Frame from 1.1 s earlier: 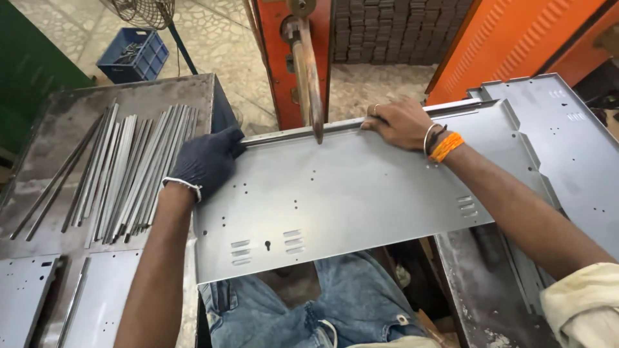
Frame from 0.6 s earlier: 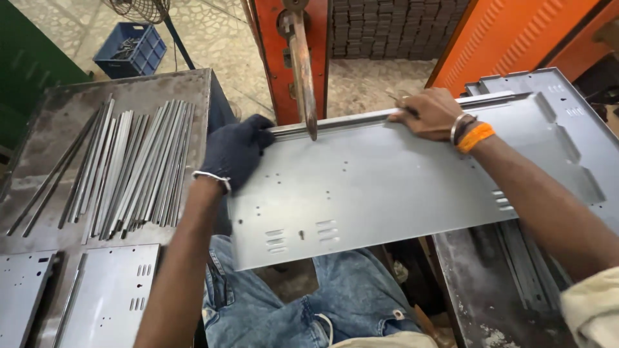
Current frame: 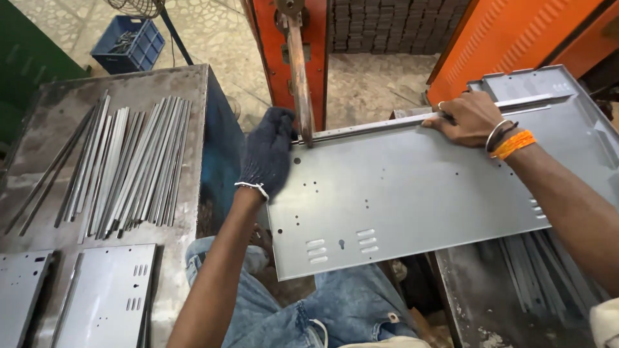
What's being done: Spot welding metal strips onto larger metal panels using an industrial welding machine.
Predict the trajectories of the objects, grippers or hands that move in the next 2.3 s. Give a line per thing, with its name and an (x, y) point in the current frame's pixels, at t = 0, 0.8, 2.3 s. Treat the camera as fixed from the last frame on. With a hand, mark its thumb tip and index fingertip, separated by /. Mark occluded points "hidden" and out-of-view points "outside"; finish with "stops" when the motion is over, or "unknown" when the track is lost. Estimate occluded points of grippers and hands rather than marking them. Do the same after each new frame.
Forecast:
grey metal panel with vents and edge strip: (435, 184) (378, 192) (243, 233)
left hand: (286, 120)/(290, 118) (255, 151)/(248, 143) (290, 152)/(276, 151)
right hand: (426, 123)/(454, 124) (373, 129)/(384, 125) (325, 143)/(338, 143)

